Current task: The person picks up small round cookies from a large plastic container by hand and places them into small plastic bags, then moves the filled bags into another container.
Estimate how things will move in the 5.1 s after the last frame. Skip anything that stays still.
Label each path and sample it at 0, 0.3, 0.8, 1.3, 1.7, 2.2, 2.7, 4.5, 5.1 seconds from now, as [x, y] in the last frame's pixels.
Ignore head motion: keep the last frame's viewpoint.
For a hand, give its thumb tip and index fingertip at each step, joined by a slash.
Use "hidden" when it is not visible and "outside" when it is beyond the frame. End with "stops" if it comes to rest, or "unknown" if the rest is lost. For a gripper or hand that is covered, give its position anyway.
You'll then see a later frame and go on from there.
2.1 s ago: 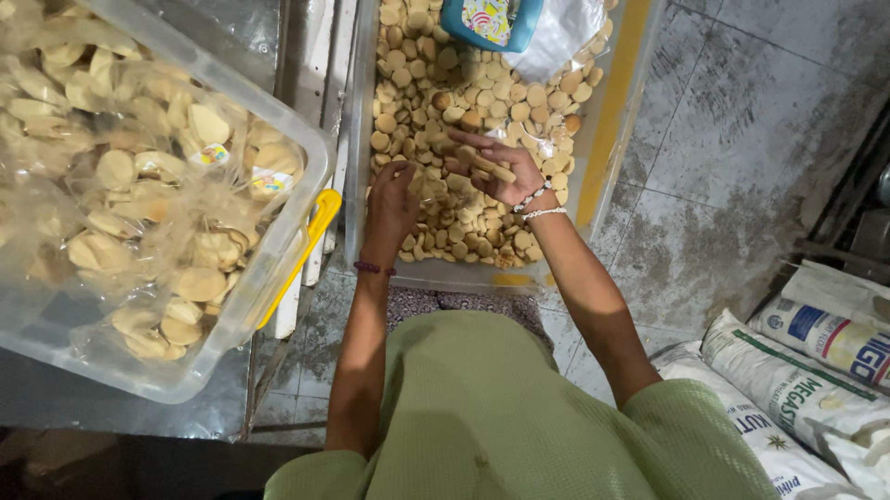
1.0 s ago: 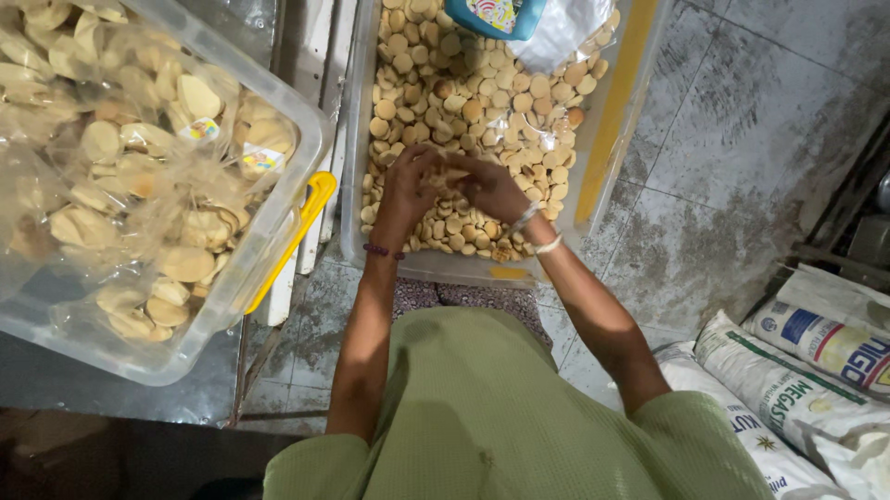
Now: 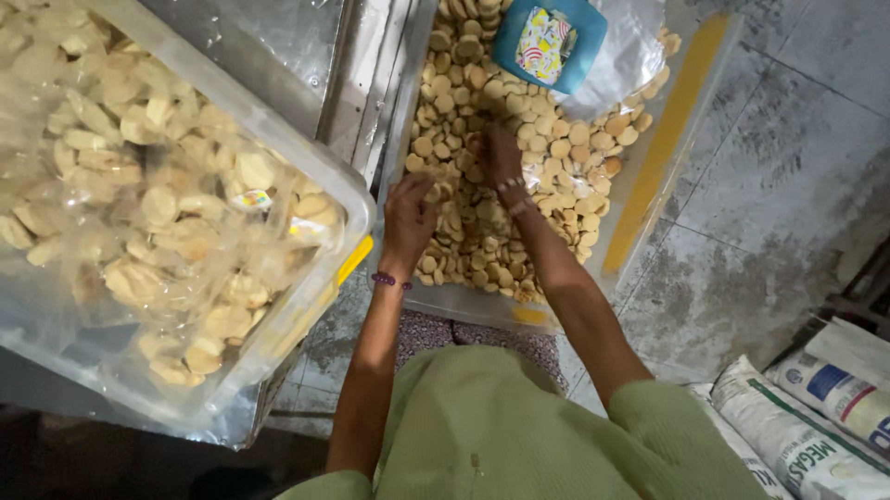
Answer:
small clear plastic cookie bag: [448, 206] [460, 196] [467, 178] [482, 176] [509, 205] [542, 248] [527, 300] hidden hidden
small colorful paper label: hidden hidden hidden hidden [515, 220] [534, 197] hidden hidden hidden
left hand: [425, 203]/[431, 181] [443, 194]/[445, 167] [446, 177]/[453, 150] [464, 175]/[470, 155] [502, 200]/[488, 188] [506, 249]/[509, 221] [514, 363]/[492, 258] unknown
right hand: [487, 127]/[491, 122] [490, 158]/[493, 153] [554, 40]/[553, 35] [501, 179]/[487, 170] [528, 209]/[523, 176] [579, 207]/[575, 207] [590, 265]/[594, 265] [530, 197]/[533, 193] [569, 234]/[563, 223]

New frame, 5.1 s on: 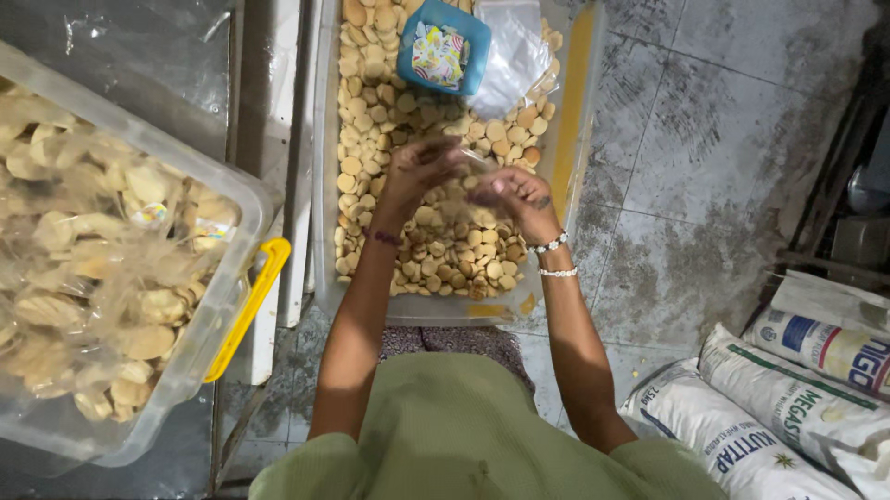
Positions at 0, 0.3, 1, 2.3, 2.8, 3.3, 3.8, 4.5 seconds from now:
small clear plastic cookie bag: [466, 178] [463, 187] [448, 201] [378, 199] [395, 195] [432, 197] [435, 185] [444, 192]
left hand: [457, 161]/[459, 140] [452, 161]/[454, 166] [435, 159]/[439, 156] [349, 204]/[357, 186] [366, 202]/[378, 185] [405, 190]/[411, 184] [406, 185]/[414, 173] [424, 201]/[435, 168]
right hand: [491, 181]/[484, 174] [475, 165]/[475, 157] [464, 169]/[461, 173] [415, 247]/[408, 228] [474, 201]/[434, 205] [498, 170]/[493, 169] [461, 171]/[465, 165] [459, 182]/[447, 177]

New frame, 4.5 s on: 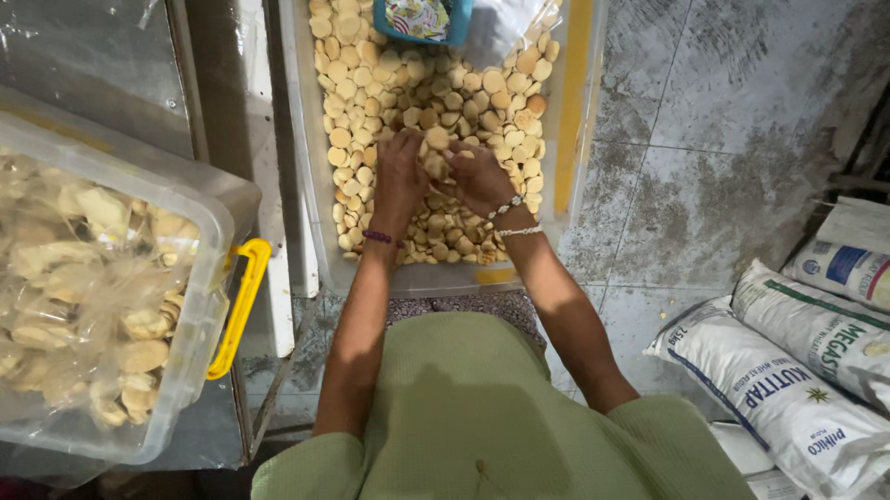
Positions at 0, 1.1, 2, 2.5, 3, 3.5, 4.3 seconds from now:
small clear plastic cookie bag: [434, 161] [386, 167] [405, 166] [400, 169] [405, 172] [417, 156] [427, 165]
handful of round cookies: hidden hidden [475, 143] [443, 143] [446, 149] hidden hidden
left hand: [414, 172]/[422, 135] [359, 184]/[366, 146] [381, 183]/[384, 143] [380, 188]/[382, 145] [388, 187]/[391, 144] [408, 217]/[421, 204] [408, 219]/[420, 212]
right hand: [449, 150]/[436, 144] [419, 155]/[412, 136] [461, 150]/[460, 135] [437, 142]/[426, 129] [442, 151]/[437, 148] [458, 144]/[429, 140] [451, 144]/[441, 134]

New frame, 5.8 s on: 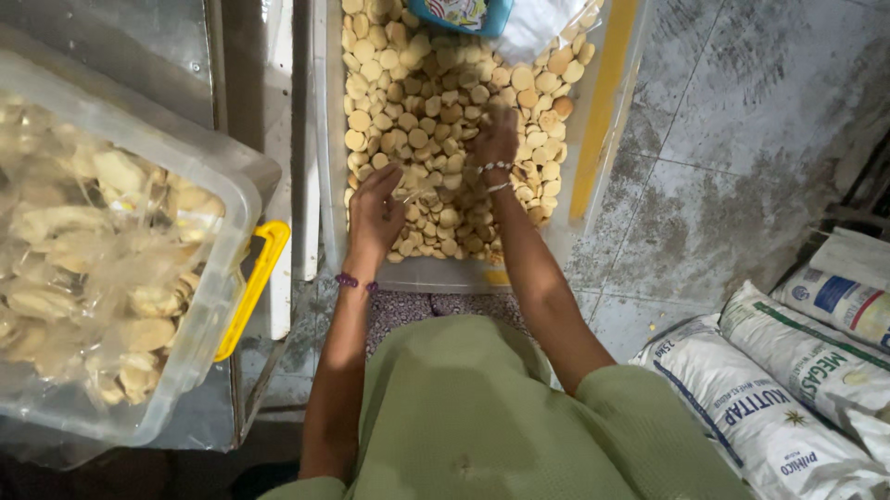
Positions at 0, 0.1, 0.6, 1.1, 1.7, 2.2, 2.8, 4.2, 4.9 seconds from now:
small clear plastic cookie bag: [417, 192] [417, 188] [434, 180] [454, 146] [454, 150] [465, 146] [478, 74] [429, 52] [282, 222]
handful of round cookies: hidden hidden hidden [533, 102] [459, 132] hidden hidden hidden hidden
left hand: [392, 201]/[399, 168] [390, 200]/[396, 166] [413, 186]/[418, 156] [434, 157]/[437, 122] [439, 155]/[448, 113] [448, 135]/[436, 139] [464, 65]/[456, 58] [404, 65]/[410, 29] [290, 251]/[243, 238]
right hand: [493, 123]/[487, 105] [517, 108]/[518, 92] [539, 106]/[551, 89] [516, 102]/[516, 97] [466, 154]/[460, 125] [489, 158]/[488, 142] [512, 116]/[505, 108] outside [316, 189]/[274, 204]

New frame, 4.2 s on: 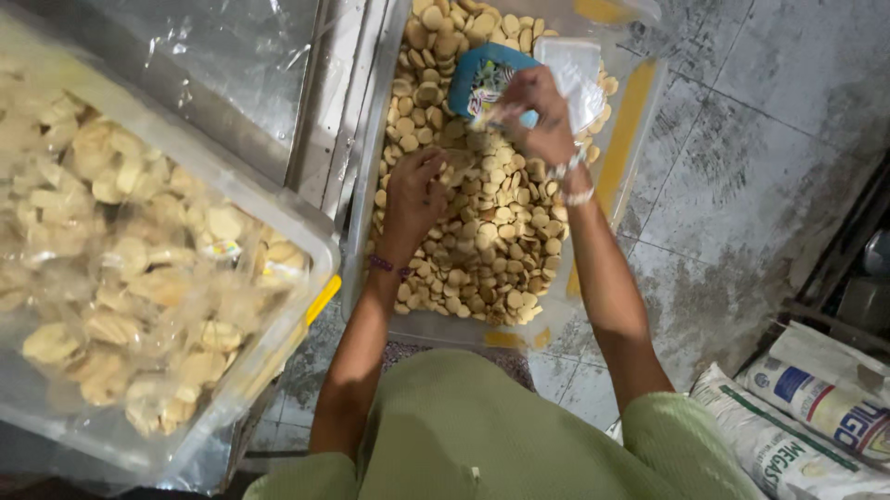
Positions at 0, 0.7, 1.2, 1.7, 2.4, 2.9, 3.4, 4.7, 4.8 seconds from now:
small clear plastic cookie bag: [456, 172] [359, 349] hidden hidden hidden hidden hidden hidden hidden
small clear plastic cookie bag: hidden hidden hidden hidden [439, 258] [436, 277] [449, 264] [424, 177] [429, 174]
left hand: [434, 179]/[443, 154] [357, 371]/[322, 360] outside outside [422, 264]/[423, 251] [430, 260]/[427, 240] [442, 246]/[441, 234] [401, 175]/[413, 163] [410, 180]/[422, 163]
right hand: [493, 121]/[494, 112] [395, 327]/[356, 336] unknown

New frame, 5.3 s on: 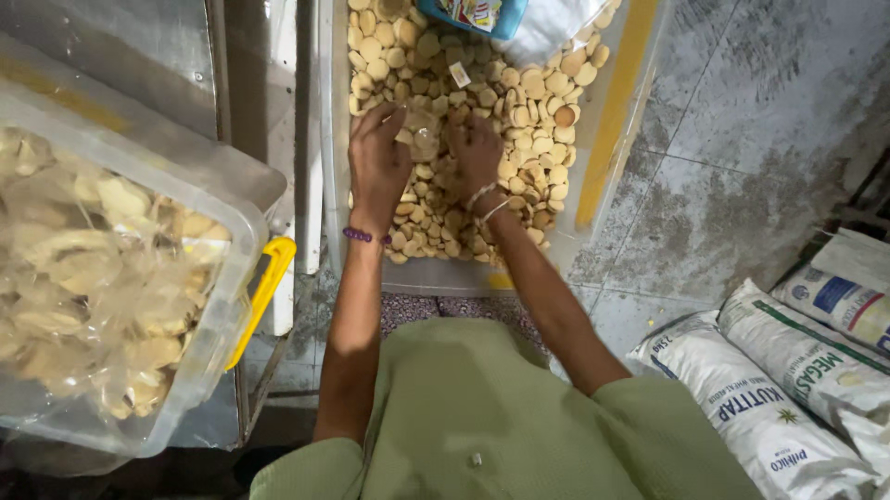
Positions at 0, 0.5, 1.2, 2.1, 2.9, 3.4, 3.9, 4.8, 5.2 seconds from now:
small clear plastic cookie bag: [420, 133] [401, 143] [407, 147] [424, 165] [443, 178] [441, 174] [452, 186] [444, 172] [423, 177]
handful of round cookies: hidden hidden hidden [491, 206] [464, 182] [501, 188] [476, 180] hidden hidden
left hand: [388, 146]/[402, 109] [367, 160]/[380, 140] [383, 159]/[389, 134] [400, 178]/[408, 154] [430, 186]/[435, 152] [427, 185]/[433, 150] [435, 190]/[442, 153] [422, 186]/[428, 148] [403, 197]/[404, 160]
right hand: [456, 137]/[464, 124] [456, 81]/[457, 69] [447, 168]/[446, 143] [509, 166]/[465, 171] [458, 192]/[452, 152] [524, 153]/[471, 155] [487, 204]/[462, 162] [511, 163]/[505, 157] [450, 206]/[457, 175]

